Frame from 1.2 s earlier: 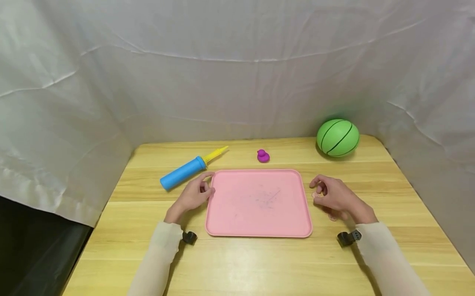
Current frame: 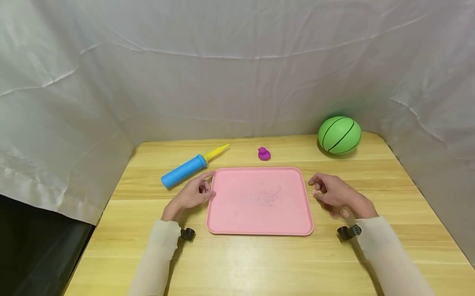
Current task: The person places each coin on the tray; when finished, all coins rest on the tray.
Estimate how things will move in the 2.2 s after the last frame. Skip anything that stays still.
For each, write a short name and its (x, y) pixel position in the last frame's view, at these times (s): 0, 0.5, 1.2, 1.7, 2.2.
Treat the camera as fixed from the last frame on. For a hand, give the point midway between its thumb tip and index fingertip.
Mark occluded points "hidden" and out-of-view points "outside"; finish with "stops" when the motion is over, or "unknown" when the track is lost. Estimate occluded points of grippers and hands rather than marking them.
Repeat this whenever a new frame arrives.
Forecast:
small pink coin: (315, 192) (315, 192) hidden hidden (268, 178)
right hand: (312, 189) (311, 188) (315, 189) (295, 177) (271, 175)

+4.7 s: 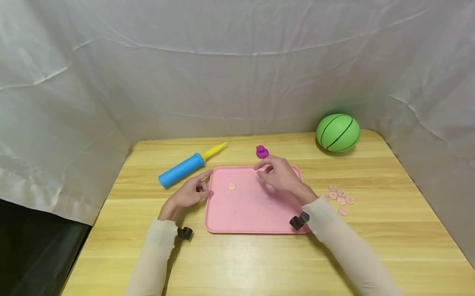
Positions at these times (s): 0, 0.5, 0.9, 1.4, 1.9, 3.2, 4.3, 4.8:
small pink coin: (332, 188) hidden hidden hidden hidden (331, 188) (315, 182) (300, 181)
right hand: (259, 172) (280, 169) (297, 171) (317, 174) (330, 181) (332, 186) (315, 182) (301, 181)

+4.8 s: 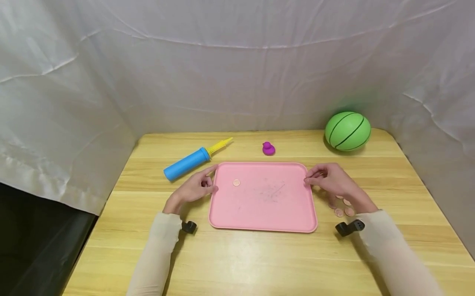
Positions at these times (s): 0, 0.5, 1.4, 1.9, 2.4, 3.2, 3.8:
small pink coin: (307, 180) (284, 180) (261, 179) (250, 181) stops
right hand: (307, 180) (285, 180) (262, 176) (253, 178) (250, 177) (287, 163) (327, 170)

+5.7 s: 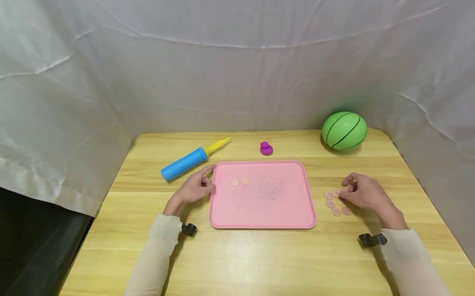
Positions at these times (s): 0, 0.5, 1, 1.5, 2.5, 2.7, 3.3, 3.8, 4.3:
small pink coin: (344, 192) (344, 191) (344, 191) (325, 183) (280, 174) (274, 173) (262, 177) (256, 181) (255, 182)
right hand: (342, 190) (341, 191) (342, 192) (325, 181) (282, 172) (276, 171) (264, 175) (257, 178) (264, 173)

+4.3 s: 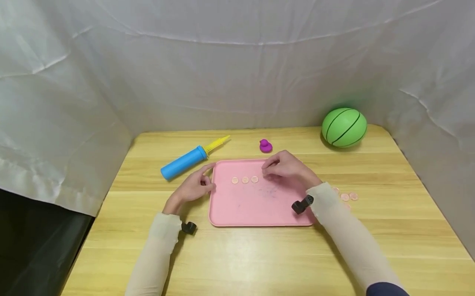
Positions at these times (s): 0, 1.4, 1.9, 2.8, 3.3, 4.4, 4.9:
small pink coin: (335, 192) (335, 192) (335, 192) (335, 192) (335, 192) (314, 183) (291, 179)
right hand: (264, 171) (324, 178) (333, 187) (332, 190) (334, 193) (316, 179) (294, 176)

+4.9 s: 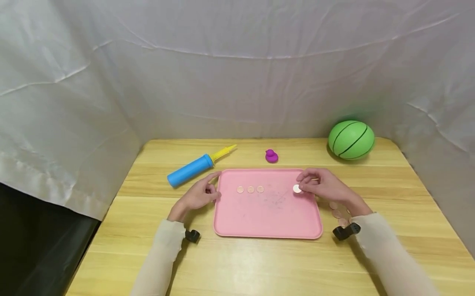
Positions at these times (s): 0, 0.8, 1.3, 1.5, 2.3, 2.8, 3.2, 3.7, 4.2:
small pink coin: (297, 188) (273, 187) stops
right hand: (300, 185) (276, 181) (272, 183) (273, 183) (291, 181) (310, 181) (324, 186) (330, 200) (330, 201)

